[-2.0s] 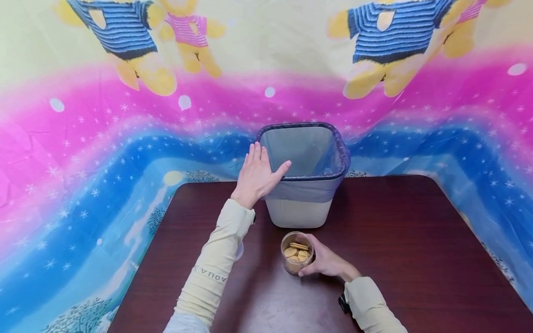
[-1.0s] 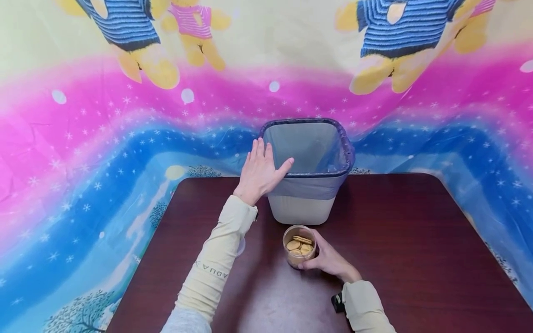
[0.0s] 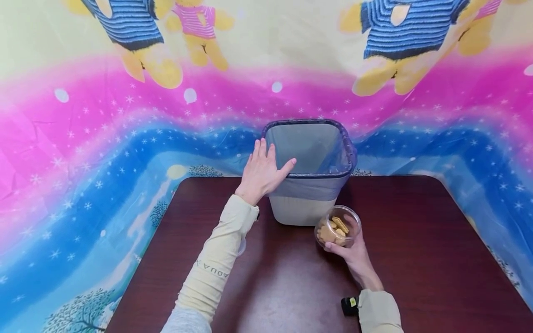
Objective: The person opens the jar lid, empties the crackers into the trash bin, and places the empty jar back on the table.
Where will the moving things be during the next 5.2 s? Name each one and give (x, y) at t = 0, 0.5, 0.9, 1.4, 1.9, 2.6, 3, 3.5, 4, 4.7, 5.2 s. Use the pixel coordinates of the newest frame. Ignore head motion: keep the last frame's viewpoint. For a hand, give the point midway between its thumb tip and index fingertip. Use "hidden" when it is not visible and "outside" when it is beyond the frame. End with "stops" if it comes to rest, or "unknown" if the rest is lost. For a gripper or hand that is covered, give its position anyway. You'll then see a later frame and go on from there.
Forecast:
clear plastic jar: (337, 229) (360, 220) (377, 212) (387, 202) (402, 190) (408, 178) (402, 168) (391, 158) (374, 152) (366, 150) (363, 148)
bunch of round crackers: (334, 230) (353, 223) (367, 215) (375, 207) (391, 197) (398, 186) (395, 177) (387, 167) (376, 161) (370, 154) (368, 151)
right hand: (339, 230) (357, 222) (369, 217) (380, 205) (396, 198) (408, 185) (406, 173) (397, 161) (385, 156) (382, 149) (379, 148)

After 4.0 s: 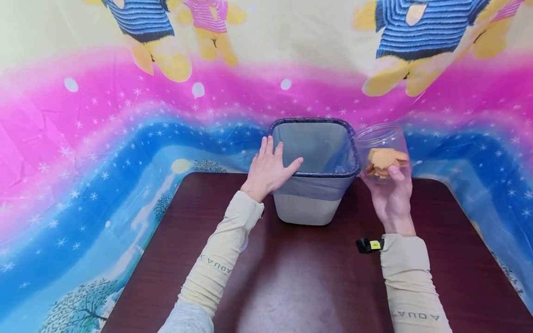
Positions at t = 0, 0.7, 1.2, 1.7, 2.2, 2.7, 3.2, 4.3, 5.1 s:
clear plastic jar: (384, 153) (376, 150) (372, 148) (370, 147) (366, 147) (361, 148) (356, 149) stops
bunch of round crackers: (386, 162) (379, 155) (378, 152) (375, 150) (369, 151) (365, 151) (362, 152) (357, 154) (356, 154)
right hand: (395, 157) (392, 150) (389, 149) (385, 149) (381, 148) (376, 149) (373, 150) (369, 153) (370, 146)

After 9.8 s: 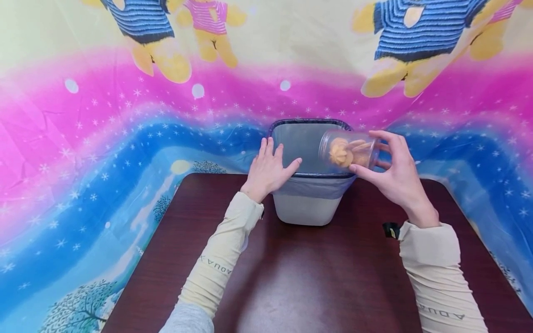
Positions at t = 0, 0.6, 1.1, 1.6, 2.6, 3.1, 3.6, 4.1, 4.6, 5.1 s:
right hand: (364, 149) (363, 151) (364, 150) (367, 149) (364, 150) (361, 152) (358, 153) (355, 154) (350, 155) (347, 156)

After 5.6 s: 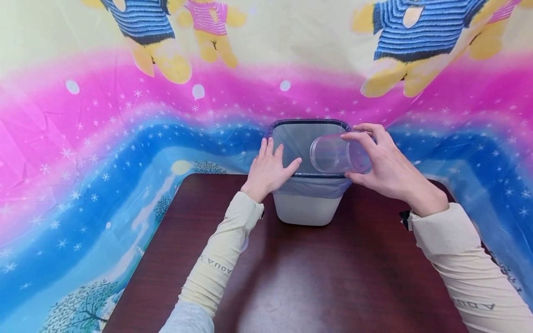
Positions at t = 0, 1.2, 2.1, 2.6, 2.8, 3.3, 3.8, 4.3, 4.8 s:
clear plastic jar: (341, 154) (346, 152) (354, 153) (358, 152) (361, 153) (366, 154) (370, 154) stops
right hand: (348, 158) (361, 155) (365, 153) (370, 154) (372, 156) (378, 156) (383, 158) (385, 159) (383, 162)

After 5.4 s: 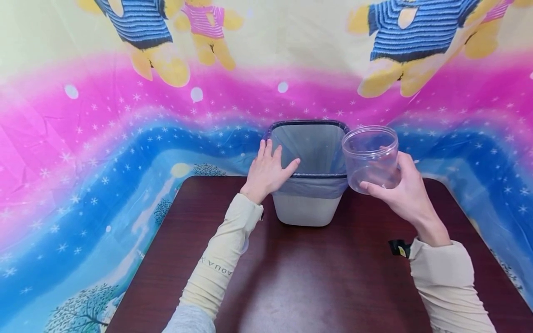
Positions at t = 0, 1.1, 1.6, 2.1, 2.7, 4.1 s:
clear plastic jar: (371, 160) (361, 170) (352, 176) (347, 181) (340, 188) (331, 195)
right hand: (375, 167) (361, 179) (352, 185) (348, 189) (343, 196) (335, 204)

